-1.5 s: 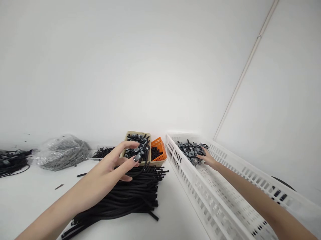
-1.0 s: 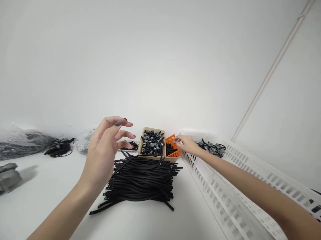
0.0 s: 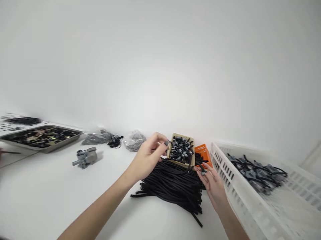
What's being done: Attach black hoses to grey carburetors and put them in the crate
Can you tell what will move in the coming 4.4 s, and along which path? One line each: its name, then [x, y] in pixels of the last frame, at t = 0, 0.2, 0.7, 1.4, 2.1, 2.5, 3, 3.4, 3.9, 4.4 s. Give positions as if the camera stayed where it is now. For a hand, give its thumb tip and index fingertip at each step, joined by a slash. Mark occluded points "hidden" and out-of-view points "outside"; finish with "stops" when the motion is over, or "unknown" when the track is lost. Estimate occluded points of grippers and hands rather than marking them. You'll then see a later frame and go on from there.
grey carburetor: [87, 157] [87, 157] [85, 159] [144, 229] [178, 200] [181, 202] [178, 206] [178, 207] stops
metal cap with short black tube: [202, 169] [204, 168] [200, 169] [201, 171] [196, 170] [184, 181] [182, 182] [184, 183] [186, 186] [187, 185]
left hand: [165, 145]/[167, 146] [138, 159]/[137, 159] [74, 167]/[74, 165] [151, 208]/[143, 210] [181, 212]/[175, 193] [184, 206]/[178, 197] [183, 205]/[178, 199] [184, 207]/[178, 199] stops
right hand: [204, 169]/[202, 164] [206, 170]/[205, 163] [200, 172]/[200, 165] [199, 173]/[199, 165] [197, 173]/[195, 167] [185, 183]/[181, 178] [183, 188]/[179, 180] [178, 189]/[177, 180] [185, 188]/[177, 188] [184, 189]/[179, 188]

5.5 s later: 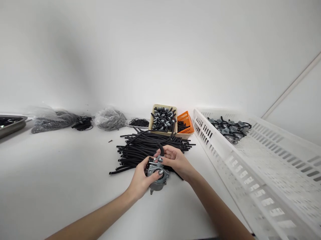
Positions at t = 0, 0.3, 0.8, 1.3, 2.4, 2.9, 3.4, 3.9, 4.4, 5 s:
grey carburetor: [157, 176] [157, 176] [157, 177] [157, 178] [157, 178] [159, 187] [159, 190] [159, 194] [158, 184] [157, 177]
metal cap with short black tube: [161, 152] [162, 151] [162, 154] [164, 154] [164, 153] [166, 163] [178, 182] [171, 169] [166, 158] [166, 156]
left hand: [163, 171]/[160, 164] [161, 170]/[158, 165] [162, 173]/[159, 166] [162, 174]/[161, 165] [160, 176]/[160, 168] [163, 188]/[161, 174] unknown
right hand: [159, 160]/[158, 154] [162, 156]/[162, 157] [161, 160]/[158, 158] [160, 162]/[155, 155] [164, 163]/[162, 158] [170, 174]/[168, 168] [182, 219]/[167, 198] [172, 182]/[159, 178] [165, 166]/[156, 165] [163, 157]/[166, 156]

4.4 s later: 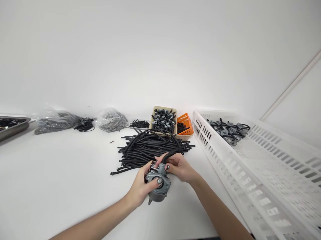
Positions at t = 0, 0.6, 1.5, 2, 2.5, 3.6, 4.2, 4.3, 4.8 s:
grey carburetor: [158, 184] [158, 177] [160, 179] [152, 177] [154, 183] [133, 146] [128, 146] stops
metal cap with short black tube: [166, 159] [166, 157] [162, 151] [152, 147] [158, 155] [125, 129] [119, 128] stops
long black hose: hidden hidden hidden hidden [138, 137] [175, 138] [173, 141] [172, 141] [172, 148]
left hand: [161, 179]/[161, 170] [164, 177]/[160, 168] [144, 160]/[161, 163] [136, 173]/[155, 159] [145, 179]/[161, 165] [128, 142]/[130, 140] [124, 140]/[125, 140] stops
right hand: [165, 166]/[156, 165] [163, 157]/[166, 156] [161, 162]/[158, 157] [157, 138]/[151, 139] [144, 131]/[141, 133] [160, 136]/[160, 139] [161, 141]/[160, 142] [161, 141]/[161, 142] [146, 152]/[146, 151]

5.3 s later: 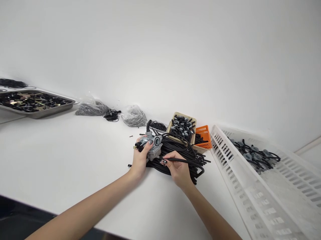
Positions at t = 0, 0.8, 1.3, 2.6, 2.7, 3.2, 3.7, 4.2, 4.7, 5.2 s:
grey carburetor: [152, 146] [155, 148] [158, 150] [161, 158] [161, 159] [163, 165] [158, 155] [154, 146] [154, 146] [155, 148]
metal cap with short black tube: [148, 127] [151, 127] [154, 130] [165, 137] [164, 138] [168, 142] hidden hidden hidden hidden
long black hose: [191, 162] [189, 153] [179, 140] [171, 160] [170, 161] [166, 177] [159, 150] [158, 155] [162, 154] [163, 154]
left hand: [151, 140]/[148, 139] [153, 142]/[150, 140] [156, 144]/[154, 140] [154, 141]/[161, 149] [154, 144]/[160, 152] [157, 148]/[163, 156] unknown
right hand: [165, 159]/[163, 159] [167, 158]/[168, 154] [165, 158]/[176, 146] [176, 154]/[171, 139] [176, 155]/[171, 138] [167, 174]/[170, 138] [175, 153]/[178, 143] [160, 164]/[159, 162] [167, 161]/[165, 159] [166, 163]/[165, 161]

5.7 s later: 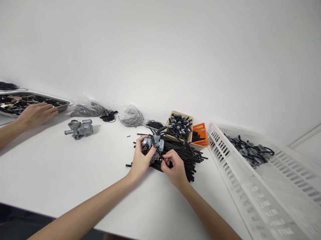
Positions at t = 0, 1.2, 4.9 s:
grey carburetor: [153, 148] [154, 152] [266, 156]
long black hose: [160, 153] [160, 135] hidden
right hand: [164, 161]/[163, 159] [159, 160]/[164, 144] [266, 163]/[265, 154]

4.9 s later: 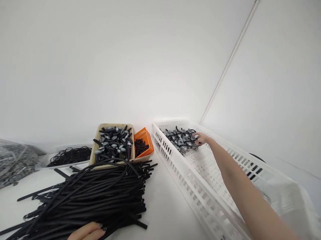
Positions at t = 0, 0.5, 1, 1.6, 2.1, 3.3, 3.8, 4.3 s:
metal cap with short black tube: hidden hidden hidden [100, 149] [125, 145] [128, 184] [123, 189] [117, 196]
right hand: [194, 144]/[192, 136] [192, 143]/[189, 134] [198, 132]/[197, 126] [105, 150]/[99, 148] [124, 148]/[121, 144] [127, 187]/[126, 180] [123, 193]/[119, 191] [118, 202]/[111, 202]

